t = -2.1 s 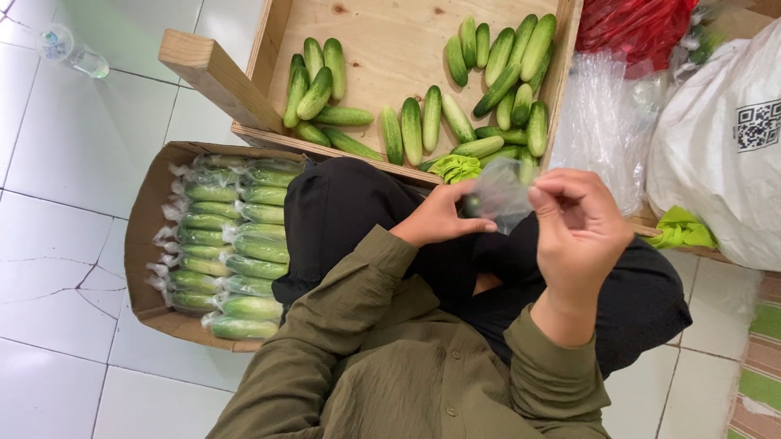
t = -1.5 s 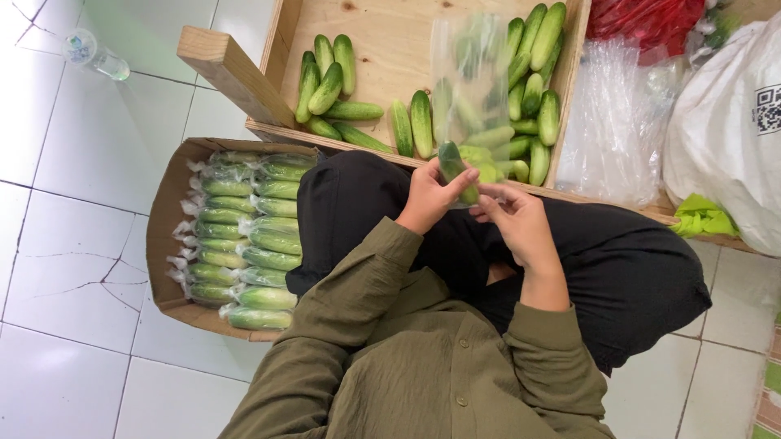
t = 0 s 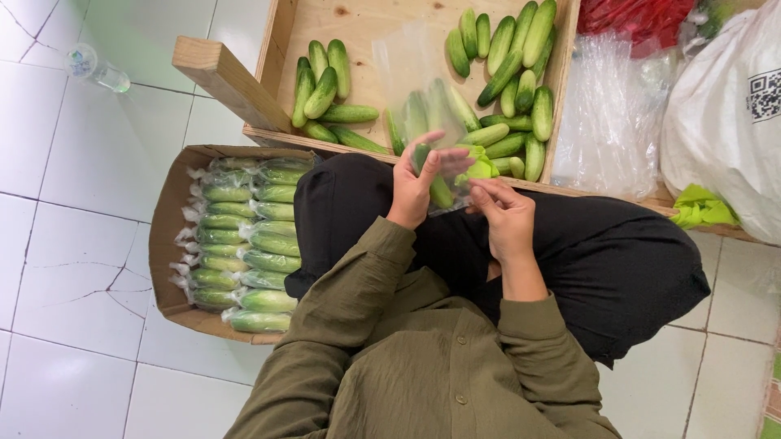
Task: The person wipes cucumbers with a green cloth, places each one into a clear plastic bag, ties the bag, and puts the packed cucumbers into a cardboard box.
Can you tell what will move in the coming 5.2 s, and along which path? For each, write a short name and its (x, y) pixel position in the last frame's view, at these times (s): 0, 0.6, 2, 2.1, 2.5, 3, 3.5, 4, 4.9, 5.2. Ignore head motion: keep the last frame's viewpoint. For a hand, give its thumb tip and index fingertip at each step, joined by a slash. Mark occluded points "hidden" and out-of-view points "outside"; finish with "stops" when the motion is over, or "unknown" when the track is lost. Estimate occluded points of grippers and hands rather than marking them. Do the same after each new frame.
small green cucumber: (433, 177) (429, 186) (434, 192) (430, 197) (438, 223) (442, 227) (438, 238) (446, 228) (468, 206) (482, 220)
clear plastic bag: (421, 122) (415, 126) (413, 139) (409, 142) (468, 165) (488, 183) (491, 198) (492, 197) (514, 192) (527, 194)
left hand: (434, 151)/(441, 130) (415, 145)/(434, 153) (431, 155)/(437, 141) (422, 147)/(434, 146) (468, 183)/(477, 186) (481, 205)/(473, 225) (480, 203)/(454, 229) (494, 214)/(471, 230) (491, 194)/(489, 184) (515, 212)/(514, 203)
right hand: (469, 187)/(472, 178) (426, 213)/(433, 201) (449, 202)/(450, 198) (445, 206)/(446, 202) (460, 188)/(467, 159) (517, 144)/(522, 136) (493, 200)/(494, 178) (527, 178)/(526, 172) (572, 185)/(583, 185) (558, 173)/(573, 169)

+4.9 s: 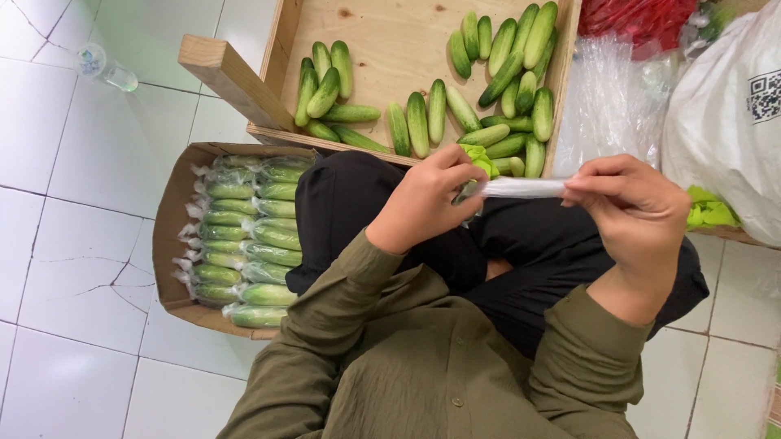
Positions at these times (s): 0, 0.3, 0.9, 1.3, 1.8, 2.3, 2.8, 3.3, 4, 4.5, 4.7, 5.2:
small green cucumber: (461, 202) (474, 215) (464, 205) (459, 200) (454, 195) (458, 195) (459, 194) (458, 211) (475, 199) (465, 212) (468, 209) (445, 203)
clear plastic bag: (506, 189) (520, 191) (465, 157) (459, 161) (462, 165) (458, 179) (462, 177) (459, 203) (472, 187) (466, 203) (467, 198) (446, 195)
left hand: (484, 191)/(482, 181) (505, 208)/(505, 199) (465, 144)/(461, 142) (461, 158)/(459, 153) (469, 165)/(467, 157) (459, 166)/(462, 166) (466, 167)/(466, 162) (467, 165)/(467, 162) (477, 185)/(470, 174) (469, 184)/(467, 176) (470, 183)/(467, 175) (452, 165)/(451, 157)
right hand: (562, 182)/(572, 182) (551, 172)/(566, 168) (439, 179)/(445, 179) (454, 172)/(449, 177) (464, 169)/(455, 177) (470, 171)/(469, 174) (470, 172)/(477, 182) (473, 172)/(487, 179) (481, 168)/(497, 176) (468, 179)/(463, 166) (471, 174)/(468, 169) (468, 166)/(460, 162)

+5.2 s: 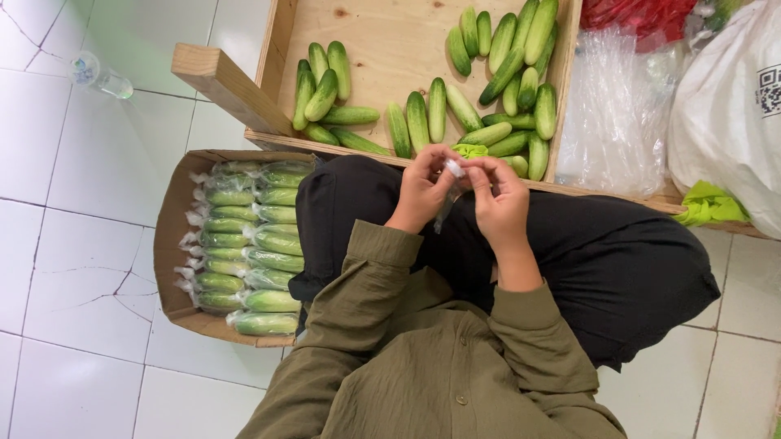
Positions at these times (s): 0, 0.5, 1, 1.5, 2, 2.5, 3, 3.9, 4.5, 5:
small green cucumber: (448, 204) (453, 209) (456, 207) (459, 207) (464, 205) (456, 185) (420, 165) (224, 168) (214, 167) (235, 180)
clear plastic bag: (449, 195) (456, 199) (465, 193) (469, 193) (479, 188) (455, 178) (414, 155) (220, 166) (211, 167) (233, 181)
left hand: (455, 164)/(454, 156) (467, 180)/(479, 158) (490, 195)/(474, 192) (487, 192)/(476, 197) (495, 192)/(482, 198) (439, 152)/(461, 139) (420, 141)/(433, 126) (243, 187)/(236, 185) (236, 198)/(236, 201) (238, 198)/(236, 199)
right hand: (472, 165)/(463, 161) (476, 163)/(473, 169) (487, 163)/(484, 170) (488, 163)/(485, 170) (516, 158)/(510, 164) (484, 178)/(471, 173) (417, 183)/(425, 147) (236, 190)/(227, 157) (224, 164)/(217, 164) (254, 180)/(243, 166)

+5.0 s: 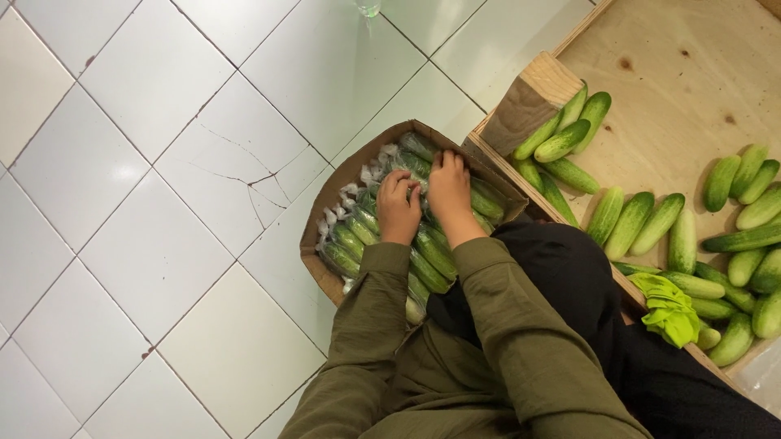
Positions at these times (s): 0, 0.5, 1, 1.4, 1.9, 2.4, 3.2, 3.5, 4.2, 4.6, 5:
lime green cloth: (666, 309) (666, 309) (651, 296) (640, 293) (735, 345) (730, 346) (724, 342) (721, 340) (714, 338) stops
slender green cucumber: (537, 135) (537, 135) (537, 135) (537, 135) (537, 135) (537, 135) (537, 135) (537, 135) (537, 135) (551, 133) (618, 194)
plump green cucumber: (563, 141) (563, 141) (563, 141) (563, 141) (563, 141) (563, 141) (563, 141) (563, 141) (548, 157) (571, 152) (630, 218)
left hand: (418, 187)/(415, 187) (423, 201)/(417, 189) (585, 264)/(600, 256) (694, 300)/(704, 296) (632, 280)/(632, 276) (634, 293)/(629, 279) (613, 246)/(606, 211) (615, 243)/(599, 207) (580, 155)/(575, 145) (552, 166)/(551, 117) (592, 229)/(611, 174)
right hand: (439, 177)/(439, 158) (458, 187)/(464, 163) (646, 317)/(665, 303) (643, 331)/(665, 315) (769, 386)/outside (764, 384)/outside (757, 378)/(778, 376) (752, 372)/(773, 371) (747, 369)/(767, 368) (744, 364)/(765, 364) (743, 362)/(762, 362)

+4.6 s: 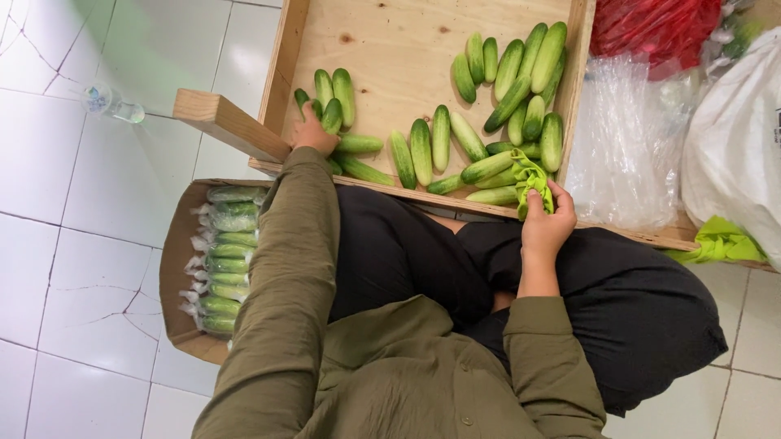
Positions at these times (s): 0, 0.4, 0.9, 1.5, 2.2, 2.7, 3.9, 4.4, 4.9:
lime green cloth: (532, 184) (529, 184) (528, 186) (522, 186) (505, 184) (478, 191) (502, 183) (456, 176) (491, 181)
short dark-tipped cucumber: (301, 99) (301, 99) (301, 99) (298, 108) (461, 165) (465, 202) (465, 178) (436, 184) (450, 193)
slender green cucumber: (312, 115) (387, 127) (412, 161) stops
plump green cucumber: (331, 119) (405, 139) (431, 171) stops
left hand: (337, 137)/(306, 103) (400, 163)/(383, 115) (395, 124)/(373, 117) (314, 115)/(309, 114) (457, 171)/(452, 139) (448, 173)/(481, 166) (456, 158)/(452, 153) (435, 148)/(468, 143) (454, 168)/(488, 156)
right hand: (534, 192)/(548, 182) (532, 191)/(545, 182) (529, 191)/(543, 181) (523, 189)/(535, 179) (523, 195)/(526, 189) (464, 209)/(477, 203) (503, 163)/(504, 174) (429, 188)/(468, 155) (481, 170)/(496, 161)

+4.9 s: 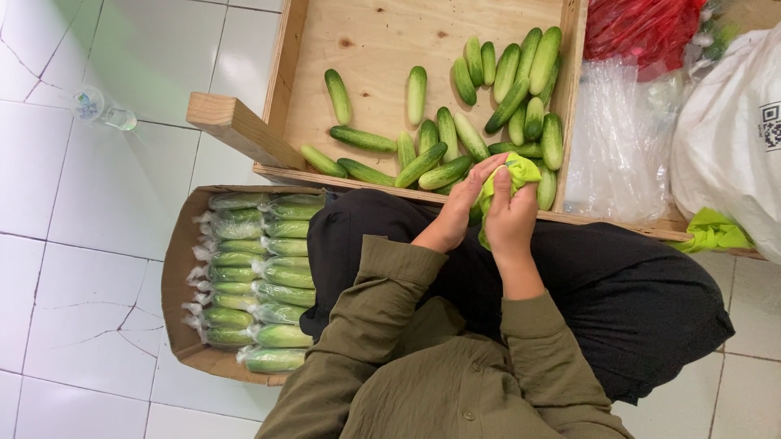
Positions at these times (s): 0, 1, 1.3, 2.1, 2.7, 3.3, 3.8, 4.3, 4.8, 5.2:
lime green cloth: (510, 183) (537, 194) (542, 192) (529, 196) (499, 190) (488, 188) (490, 192) (509, 185) (514, 188) (516, 187)
short dark-tipped cucumber: (484, 195) (507, 197) (492, 190) (500, 194) (482, 178) (483, 170) (497, 177) (476, 184) (494, 189) (495, 185)
left hand: (476, 170)/(507, 158) (497, 179)/(504, 183) (475, 172)/(494, 185) (507, 201)/(503, 181) (468, 168)/(490, 152) (476, 168)/(493, 163) (487, 173)/(509, 154) (472, 171)/(497, 155) (508, 197)/(511, 164) (489, 181)/(498, 148)
right hand: (502, 172)/(514, 163) (549, 165)/(542, 173) (586, 166)/(549, 157) (550, 173)/(536, 179) (509, 183)/(519, 152) (491, 178)/(482, 182) (481, 192)/(485, 176) (510, 179)/(503, 167) (525, 185)/(507, 191) (527, 186)/(514, 163)

